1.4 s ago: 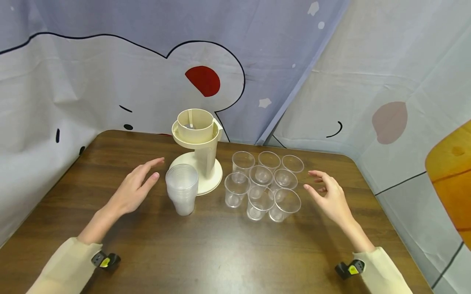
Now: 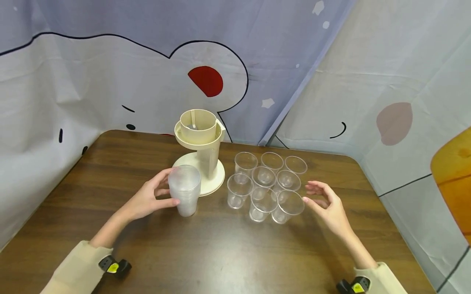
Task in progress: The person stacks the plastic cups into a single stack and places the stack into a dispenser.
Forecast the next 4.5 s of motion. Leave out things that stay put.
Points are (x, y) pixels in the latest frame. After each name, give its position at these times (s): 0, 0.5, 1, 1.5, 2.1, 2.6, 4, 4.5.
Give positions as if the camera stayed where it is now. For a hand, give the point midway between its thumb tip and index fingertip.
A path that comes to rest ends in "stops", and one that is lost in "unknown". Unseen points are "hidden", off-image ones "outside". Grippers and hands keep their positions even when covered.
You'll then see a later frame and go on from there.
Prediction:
clear plastic cup: (287, 207) (287, 207) (287, 207) (287, 207) (287, 207) (288, 207) (292, 209) (299, 209)
right hand: (305, 190) (300, 195) (295, 200) (292, 202) (289, 203) (289, 202) (292, 203) (297, 203)

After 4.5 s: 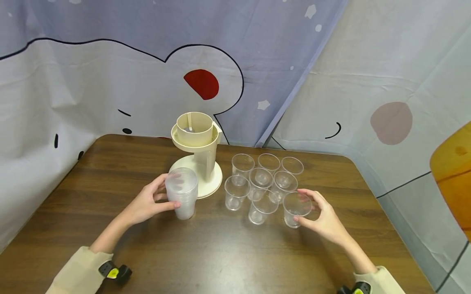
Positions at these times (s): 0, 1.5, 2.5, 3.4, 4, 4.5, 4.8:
clear plastic cup: (296, 209) (298, 202) (291, 192) (279, 186) (264, 184) (255, 183) (248, 182)
right hand: (294, 203) (296, 197) (289, 187) (276, 180) (263, 178) (253, 177) (247, 176)

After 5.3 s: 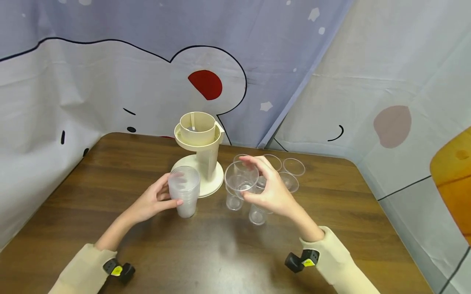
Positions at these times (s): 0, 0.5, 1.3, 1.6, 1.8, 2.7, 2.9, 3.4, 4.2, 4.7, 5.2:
clear plastic cup: (241, 180) (234, 178) (226, 172) (219, 170) (216, 168) (204, 162) (200, 161) (191, 162) (187, 168) (186, 172) (184, 175)
right hand: (241, 175) (234, 173) (225, 167) (219, 165) (216, 164) (204, 156) (201, 155) (193, 155) (189, 163) (187, 167) (186, 167)

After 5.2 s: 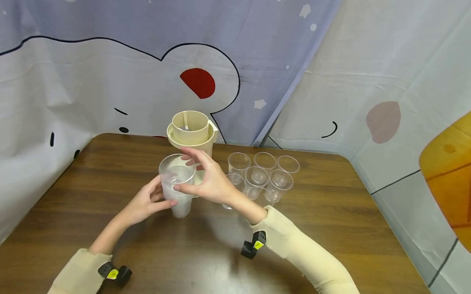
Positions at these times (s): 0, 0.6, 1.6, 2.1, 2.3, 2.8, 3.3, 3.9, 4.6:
clear plastic cup: (178, 175) (178, 177) (178, 182) stops
right hand: (180, 167) (179, 171) (179, 173) (179, 175) (179, 175) (180, 175) (184, 174) (201, 178) (222, 182)

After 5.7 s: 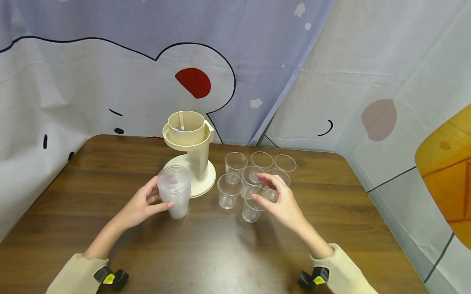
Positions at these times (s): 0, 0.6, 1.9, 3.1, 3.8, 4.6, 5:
clear plastic cup: (255, 205) (255, 205) (253, 202) (256, 202) (258, 199) (253, 192) (252, 188)
right hand: (254, 185) (260, 190) (256, 198) (258, 199) (259, 195) (256, 188) (253, 183)

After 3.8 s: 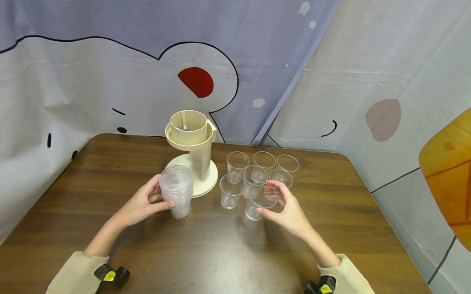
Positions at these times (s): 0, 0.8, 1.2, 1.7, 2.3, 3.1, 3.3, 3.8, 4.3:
clear plastic cup: (261, 201) (257, 194) (254, 189) (252, 185) (254, 181) (241, 169) (238, 166) (229, 159) (216, 153)
right hand: (262, 195) (258, 189) (255, 184) (252, 180) (253, 175) (243, 164) (239, 160) (229, 153) (217, 147)

